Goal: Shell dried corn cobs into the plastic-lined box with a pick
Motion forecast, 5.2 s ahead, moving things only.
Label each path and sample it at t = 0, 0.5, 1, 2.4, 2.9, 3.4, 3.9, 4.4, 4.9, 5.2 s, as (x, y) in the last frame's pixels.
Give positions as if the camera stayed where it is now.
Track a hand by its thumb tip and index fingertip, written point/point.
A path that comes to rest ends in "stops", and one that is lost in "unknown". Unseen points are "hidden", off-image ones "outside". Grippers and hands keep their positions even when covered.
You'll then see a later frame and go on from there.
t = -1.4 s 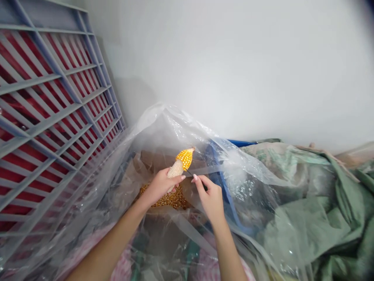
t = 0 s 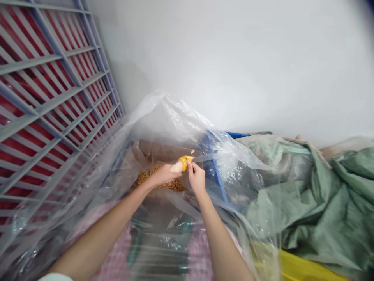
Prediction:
partly shelled dried corn cob: (179, 166) (176, 156) (186, 172) (186, 177) (188, 171) (189, 170) (193, 172) (191, 172) (186, 166) (184, 165)
green-handled metal pick: (189, 162) (195, 163) (202, 157) hidden hidden hidden hidden hidden (202, 166) (200, 166)
left hand: (181, 174)/(177, 176) (182, 164)/(176, 164) (181, 161)/(185, 170) (191, 172)/(190, 178) (195, 176)/(184, 177) (193, 171)/(187, 177) (195, 175)/(193, 177) (193, 174)/(191, 176) (189, 159)/(188, 170) (180, 154)/(187, 170)
right hand: (189, 163)/(186, 170) (198, 156)/(194, 164) (196, 157)/(195, 163) (201, 161)/(196, 163) (202, 159)/(197, 161) (203, 159)/(199, 162) (206, 158)/(203, 161) (203, 157)/(200, 161) (204, 152)/(197, 157) (201, 153)/(194, 158)

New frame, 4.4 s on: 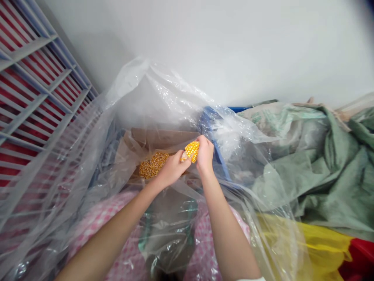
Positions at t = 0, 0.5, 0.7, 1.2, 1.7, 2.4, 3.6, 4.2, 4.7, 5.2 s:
partly shelled dried corn cob: (187, 157) (180, 152) (177, 150) (177, 152) (182, 163) (180, 166) (180, 167) (182, 166) stops
green-handled metal pick: hidden (199, 149) (196, 149) (193, 148) (194, 143) (195, 137) (196, 139) (196, 139) stops
left hand: (189, 159)/(188, 161) (182, 143)/(183, 155) (171, 138)/(182, 155) (174, 138)/(183, 156) (184, 146)/(188, 168) (181, 143)/(189, 158) (176, 145)/(189, 162) (182, 145)/(191, 158) (187, 148)/(188, 153) (186, 149)/(190, 155)
right hand: (200, 138)/(196, 143) (200, 132)/(193, 139) (196, 133)/(189, 141) (193, 133)/(187, 142) (194, 134)/(189, 143) (190, 138)/(189, 145) (190, 140)/(189, 147) (191, 139)/(190, 146) (193, 137)/(193, 147) (195, 137)/(192, 145)

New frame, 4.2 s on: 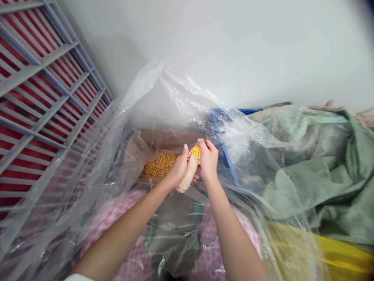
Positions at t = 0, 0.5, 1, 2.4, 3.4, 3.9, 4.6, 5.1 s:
partly shelled dried corn cob: (191, 168) (192, 169) (192, 168) (193, 169) (194, 170) (194, 168) (197, 169) (178, 151)
green-handled metal pick: (205, 140) (206, 140) (207, 139) (206, 140) (208, 140) (211, 140) (202, 144) (195, 148)
left hand: (191, 147)/(199, 160) (196, 149)/(196, 154) (195, 150)/(198, 156) (196, 151)/(200, 155) (204, 155)/(203, 159) (203, 154)/(202, 160) (201, 152)/(203, 161) (174, 136)/(181, 147)
right hand: (201, 140)/(198, 148) (202, 139)/(201, 149) (204, 139)/(200, 147) (203, 140)/(201, 150) (204, 141)/(204, 149) (206, 141)/(205, 149) (208, 140)/(207, 147) (199, 148)/(194, 148)

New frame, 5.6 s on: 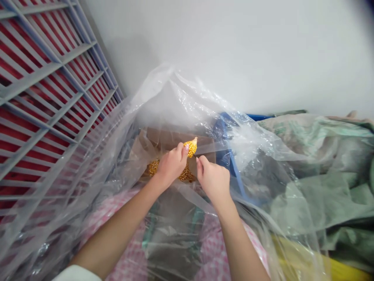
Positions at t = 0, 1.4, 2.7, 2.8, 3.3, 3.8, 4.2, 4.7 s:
partly shelled dried corn cob: (185, 154) (185, 159) (185, 157) (187, 158) (186, 162) (183, 155) (186, 167) (186, 160)
green-handled metal pick: (198, 158) (199, 163) (205, 163) (202, 161) (198, 155) (200, 158) (195, 155) (201, 161)
left hand: (187, 148)/(184, 153) (189, 154)/(183, 156) (186, 145)/(185, 154) (187, 147)/(185, 155) (183, 144)/(191, 160) (183, 143)/(186, 155) (184, 149)/(191, 162) (188, 147)/(188, 158)

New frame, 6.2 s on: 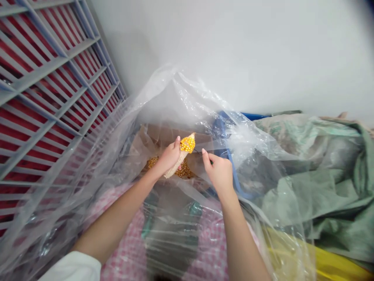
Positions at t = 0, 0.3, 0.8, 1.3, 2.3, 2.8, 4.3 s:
partly shelled dried corn cob: (181, 155) (185, 153) (189, 158) (183, 159) (184, 158) (185, 164) (187, 159)
green-handled metal pick: (201, 152) (204, 154) (205, 152) (200, 151) (199, 150) (198, 148) (209, 154)
left hand: (181, 138)/(186, 154) (184, 140)/(188, 149) (190, 143)/(192, 156) (189, 150)/(191, 158) (186, 143)/(192, 157) (192, 156)/(193, 159) (193, 140)/(192, 157)
right hand: (203, 152)/(204, 166) (204, 153)/(206, 168) (206, 154)/(207, 167) (205, 148)/(207, 165) (202, 150)/(205, 166) (202, 146)/(202, 161) (215, 142)/(207, 155)

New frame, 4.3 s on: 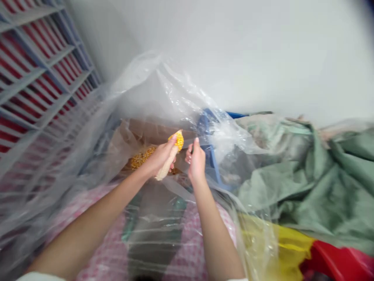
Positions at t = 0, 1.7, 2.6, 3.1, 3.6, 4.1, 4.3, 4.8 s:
partly shelled dried corn cob: (170, 155) (175, 160) (182, 159) (181, 166) (178, 167) stops
green-handled metal pick: (192, 150) (197, 147) (205, 137) (206, 137) (202, 142) (197, 142) (194, 143) (194, 144)
left hand: (176, 137)/(176, 154) (182, 145)/(182, 156) (185, 154)/(187, 163) (192, 158)/(193, 154) (192, 160)/(189, 156) (192, 161)/(189, 155) (185, 151)/(188, 155) (186, 159)/(188, 156)
right hand: (198, 139)/(190, 151) (204, 135)/(196, 146) (205, 139)/(197, 145) (206, 137)/(197, 143) (202, 140)/(195, 145) (199, 139)/(194, 145) (196, 139)/(191, 144) (195, 141)/(192, 145)

